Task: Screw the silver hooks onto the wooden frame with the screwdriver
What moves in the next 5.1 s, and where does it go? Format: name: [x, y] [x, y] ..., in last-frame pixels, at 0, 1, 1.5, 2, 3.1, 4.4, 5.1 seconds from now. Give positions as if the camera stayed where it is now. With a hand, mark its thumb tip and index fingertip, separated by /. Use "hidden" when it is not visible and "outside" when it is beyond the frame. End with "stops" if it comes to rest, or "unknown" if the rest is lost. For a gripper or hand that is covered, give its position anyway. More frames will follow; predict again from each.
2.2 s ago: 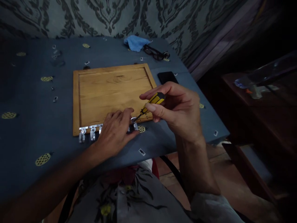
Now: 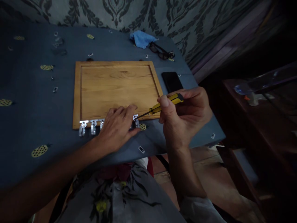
yellow and black screwdriver: [161, 106] [142, 102] [152, 103] [144, 104] [140, 104] [148, 109] [159, 106]
right hand: [159, 95]/[172, 102] [131, 102]/[139, 99] [151, 98]/[150, 86] [128, 105]/[146, 106] [133, 106]/[134, 110] [137, 114]/[145, 108] [156, 100]/[162, 102]

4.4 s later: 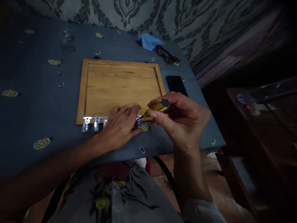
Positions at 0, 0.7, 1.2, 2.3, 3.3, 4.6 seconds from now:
yellow and black screwdriver: [155, 110] [166, 107] [162, 110] [179, 105] [164, 110] [175, 115]
right hand: [143, 113]/[152, 108] [163, 101]/[169, 103] [149, 110]/[161, 108] [176, 101]/[178, 97] [155, 110]/[159, 107] [167, 110]/[168, 111]

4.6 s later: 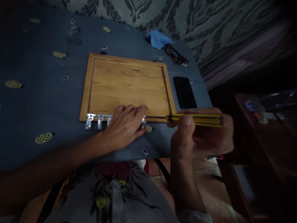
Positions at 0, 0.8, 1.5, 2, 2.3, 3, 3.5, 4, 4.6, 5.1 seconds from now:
yellow and black screwdriver: [185, 118] [173, 114] [170, 114] [183, 112] [174, 113] [169, 114] [192, 113] [170, 112] [176, 113] [170, 113]
left hand: [142, 129]/[145, 113] [143, 129]/[144, 113] [143, 128]/[144, 112] [143, 129]/[144, 113] [143, 128]/[145, 112] [142, 127]/[145, 112] [142, 128]/[144, 112] [141, 127]/[144, 111] [185, 111]/[194, 92] [179, 119]/[183, 116]
right hand: [177, 113]/[178, 114] [167, 109]/[171, 112] [156, 111]/[163, 114] [170, 109]/[174, 109] [166, 108]/[167, 110] [154, 108]/[166, 118] [180, 107]/[178, 110] [161, 109]/[164, 116] [162, 108]/[168, 122] [158, 113]/[161, 118]

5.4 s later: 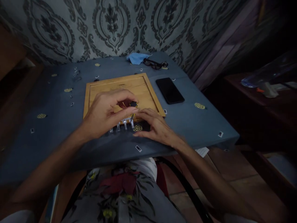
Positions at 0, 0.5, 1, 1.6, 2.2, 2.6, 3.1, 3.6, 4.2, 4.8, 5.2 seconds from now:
yellow and black screwdriver: [133, 107] [130, 106] [123, 99] [126, 101] [127, 101] [129, 100] [130, 99] [132, 98] [127, 101] [129, 99] [129, 97]
left hand: [137, 108]/[138, 106] [136, 109]/[135, 105] [128, 104]/[129, 98] [130, 108]/[131, 100] unknown
right hand: [132, 135]/[131, 116] [131, 132]/[129, 118] [131, 129]/[131, 118] stops

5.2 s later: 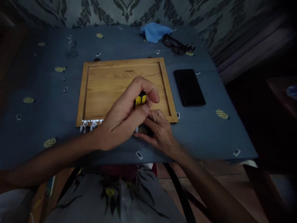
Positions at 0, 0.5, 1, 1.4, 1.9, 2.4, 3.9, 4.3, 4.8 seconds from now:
yellow and black screwdriver: [141, 102] [148, 103] [140, 110] [129, 100] [122, 104] hidden hidden hidden hidden
left hand: [152, 104]/[157, 105] [188, 91]/[151, 117] [177, 91]/[165, 98] [180, 73]/[156, 91] [149, 44]/[143, 81] [166, 56]/[152, 94] [175, 62]/[164, 84] [177, 50]/[157, 88] [173, 70]/[161, 92]

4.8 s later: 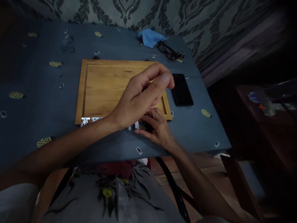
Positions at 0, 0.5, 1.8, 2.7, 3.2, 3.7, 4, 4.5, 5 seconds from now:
yellow and black screwdriver: hidden [145, 92] hidden hidden [152, 102] [152, 104] [151, 104] [147, 112] [146, 113]
left hand: [184, 70]/[170, 90] [190, 69]/[168, 83] [193, 66]/[168, 89] [186, 80]/[175, 92] [207, 87]/[184, 98] [186, 95]/[186, 103] [187, 95]/[184, 97] [128, 98]/[131, 106] [139, 132]/[131, 117]
right hand: [134, 131]/[133, 116] [134, 131]/[133, 116] [134, 131]/[133, 117] [134, 131]/[133, 117] [134, 131]/[132, 116] [133, 130]/[133, 115] [140, 126]/[138, 113] [138, 115]/[140, 113] [144, 113]/[141, 98]

